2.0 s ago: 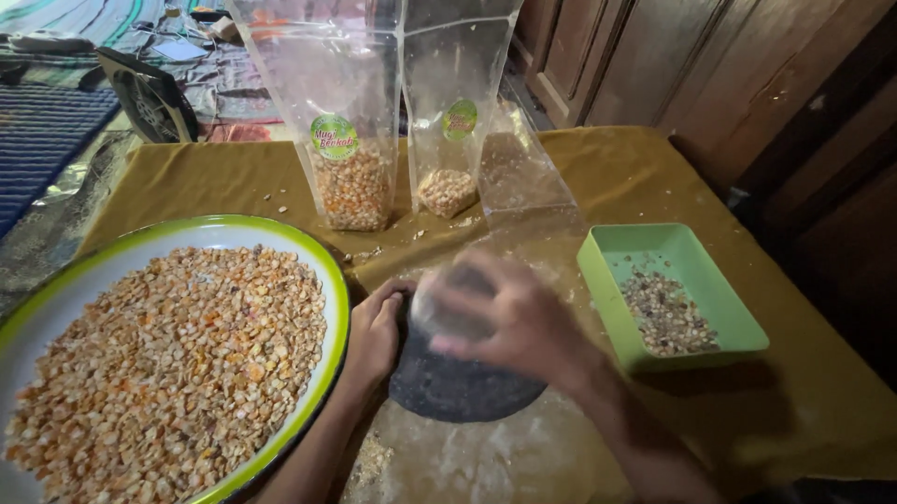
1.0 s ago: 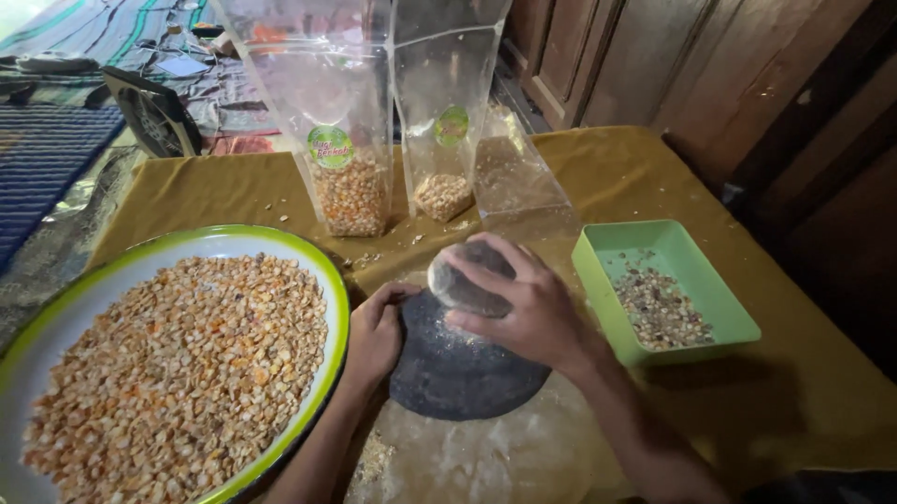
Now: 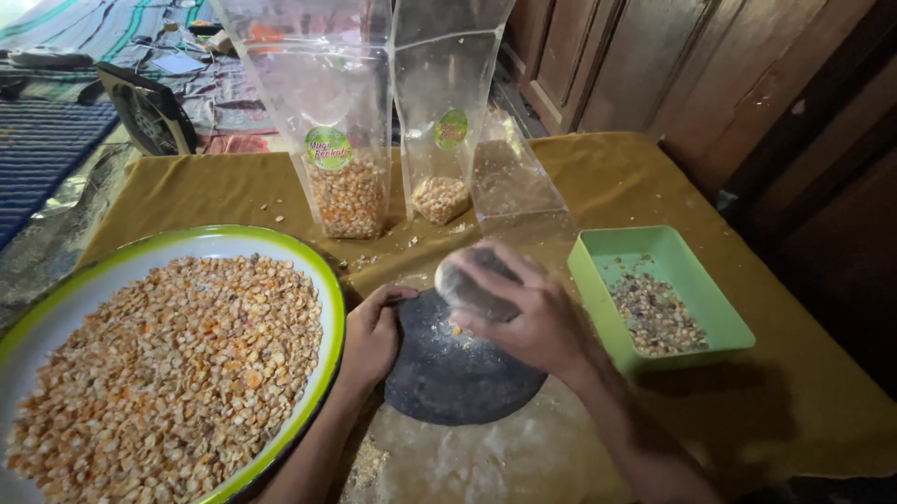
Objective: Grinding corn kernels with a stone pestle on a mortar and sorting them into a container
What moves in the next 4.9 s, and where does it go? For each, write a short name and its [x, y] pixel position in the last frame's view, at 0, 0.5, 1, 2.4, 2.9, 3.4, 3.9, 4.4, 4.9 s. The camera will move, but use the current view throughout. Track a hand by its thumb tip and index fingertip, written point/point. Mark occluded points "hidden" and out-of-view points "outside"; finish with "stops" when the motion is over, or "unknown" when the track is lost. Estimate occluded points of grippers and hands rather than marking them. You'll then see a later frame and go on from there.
grey stone pestle: [479, 286] [466, 292] [460, 300] [444, 319] [523, 252] [522, 252] [512, 254] [517, 260] [517, 260]
left hand: [385, 312]/[415, 294] [385, 313]/[417, 294] [387, 313]/[419, 294] [388, 312]/[421, 295] [389, 310]/[419, 294] [419, 307]/[434, 293] [460, 330]/[463, 318] [458, 331]/[460, 323] [411, 328]/[413, 322]
right hand: [460, 319]/[457, 261] [447, 328]/[444, 272] [440, 339]/[438, 280] [430, 357]/[419, 310] [536, 210]/[521, 223] [504, 242]/[539, 237] [501, 255]/[501, 247] [476, 329]/[467, 320] [448, 331]/[452, 326]

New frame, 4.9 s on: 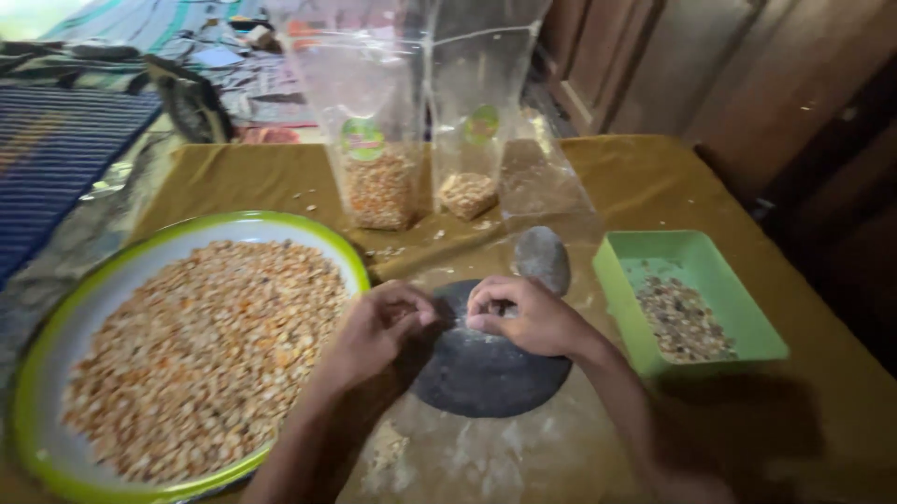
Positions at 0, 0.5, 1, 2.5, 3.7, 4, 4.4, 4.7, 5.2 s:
left hand: [434, 320]/[436, 315] [294, 343]/[293, 327] [325, 322]/[335, 311] [646, 302]/[643, 296] [634, 294]/[630, 288] [642, 292]/[634, 285] [650, 280]/[653, 272] [642, 269]/[651, 270] [645, 274]/[646, 277]
right hand: [470, 325]/[474, 320] [321, 339]/[319, 336] [355, 334]/[351, 314] [724, 341]/[719, 334] [708, 302]/[694, 287] [674, 306]/[687, 284] [681, 302]/[686, 297] [688, 295]/[685, 294] [699, 293]/[697, 293]

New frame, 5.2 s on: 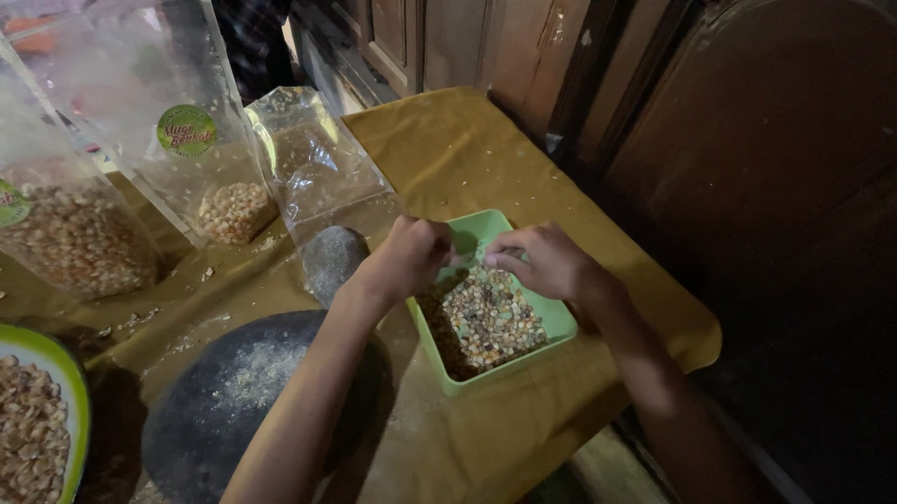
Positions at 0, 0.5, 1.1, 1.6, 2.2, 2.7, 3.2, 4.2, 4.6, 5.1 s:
grey stone pestle: [334, 263] [334, 263] [334, 263] [334, 263] [333, 269] [337, 264] [324, 269] [204, 385] [215, 339] [201, 375]
left hand: [446, 250]/[449, 253] [420, 276]/[427, 265] [259, 386]/[253, 379] [234, 381]/[243, 376] [191, 345]/[209, 334] [189, 357]/[202, 340] [183, 367]/[198, 349] [163, 382]/[197, 352] stops
right hand: [490, 260]/[491, 259] [471, 269]/[473, 268] [269, 375]/[274, 367] [262, 360]/[266, 355] [322, 276]/[339, 252] [293, 282]/[346, 240] [279, 290]/[314, 251] [189, 443]/[163, 377] [202, 379]/[176, 306] [179, 425]/[172, 348]

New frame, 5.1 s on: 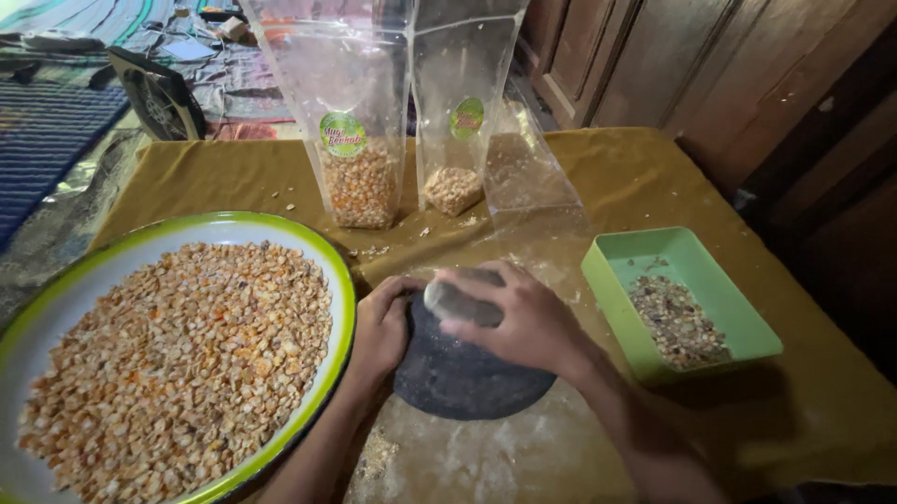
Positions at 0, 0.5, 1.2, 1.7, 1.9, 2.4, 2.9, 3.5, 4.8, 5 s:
grey stone pestle: [465, 298] [470, 303] [504, 287] [495, 292] [545, 255] [525, 248] [521, 251] [526, 258] stops
left hand: [400, 302]/[430, 290] [400, 303]/[432, 289] [398, 300]/[430, 287] [401, 299]/[433, 288] [404, 299]/[432, 286] [445, 301]/[455, 289] [460, 312]/[467, 297] [455, 309]/[457, 305] [237, 359]/[253, 347] [314, 344]/[325, 330]
right hand: [447, 328]/[444, 273] [452, 337]/[452, 284] [486, 314]/[485, 252] [479, 308]/[480, 268] [568, 218]/[550, 224] [516, 248]/[548, 230] [516, 255]/[525, 233] [485, 326]/[484, 317] [271, 363]/[264, 357] [355, 379]/[348, 364]

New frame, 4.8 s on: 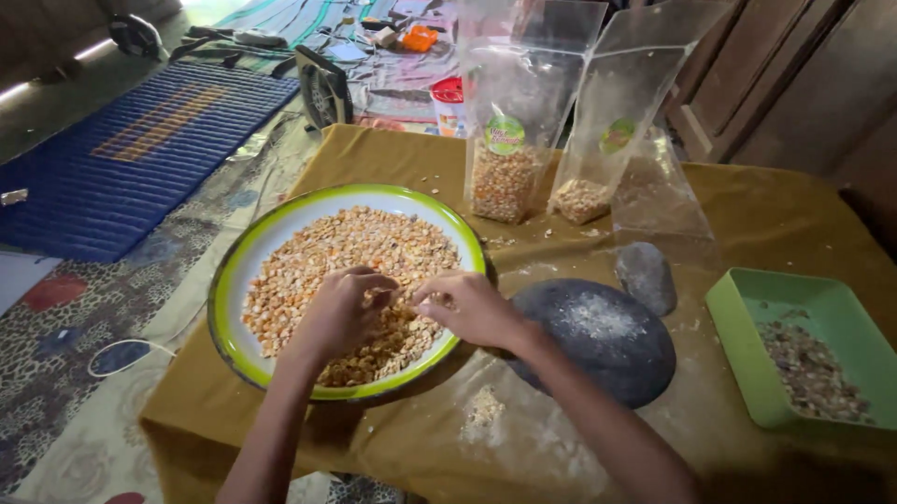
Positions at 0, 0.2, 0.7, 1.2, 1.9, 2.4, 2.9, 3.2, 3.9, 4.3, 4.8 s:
left hand: [391, 301]/[402, 295] [455, 302]/[463, 293] [740, 352]/[740, 358] [788, 384]/[775, 363] [757, 337]/[759, 330] [771, 351]/[764, 347] [756, 341]/[757, 334] [756, 332]/[755, 327] [738, 353]/[745, 335] [741, 348]/[751, 331] [769, 345]/[758, 332]
right hand: [419, 309]/[413, 303] [491, 334]/[485, 322] [858, 418]/[832, 407] [832, 390]/[826, 376] [836, 362]/[829, 359] [828, 364]/[820, 361] [811, 351]/[811, 356] [802, 352]/[801, 356] [819, 350]/[816, 355] [826, 340]/[838, 350] [831, 342]/[840, 348]

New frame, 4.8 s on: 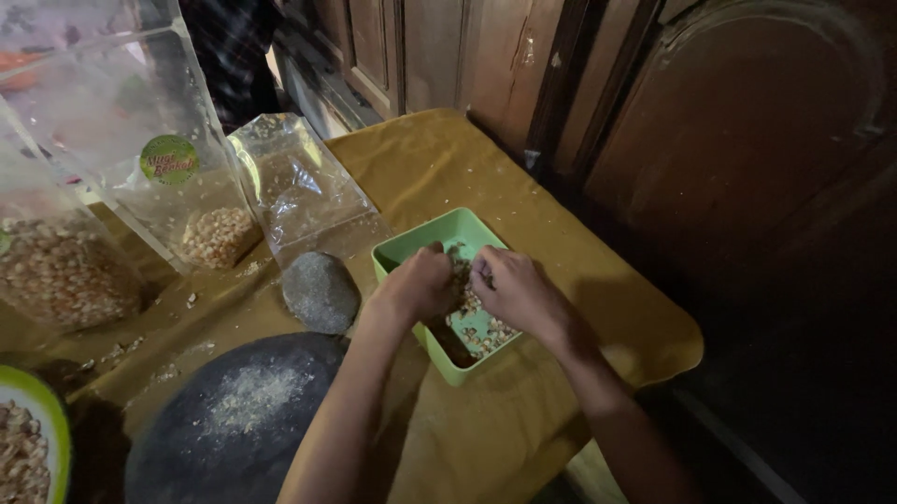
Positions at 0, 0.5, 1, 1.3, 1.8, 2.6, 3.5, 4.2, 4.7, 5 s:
left hand: [455, 290]/[446, 281] [451, 283]/[454, 283] [449, 271]/[458, 261] [454, 272]/[463, 270] [267, 395]/[280, 399] [240, 417]/[243, 405] [182, 413]/[187, 383] [142, 417]/[162, 383] [143, 418]/[161, 382] [163, 419]/[173, 381]
right hand: [476, 276]/[484, 277] [477, 282]/[478, 279] [476, 278]/[474, 270] [477, 275]/[476, 263] [311, 361]/[309, 358] [256, 405]/[254, 394] [177, 354]/[177, 347] [77, 371]/[68, 380] [86, 368]/[84, 370] [53, 345]/[67, 337]

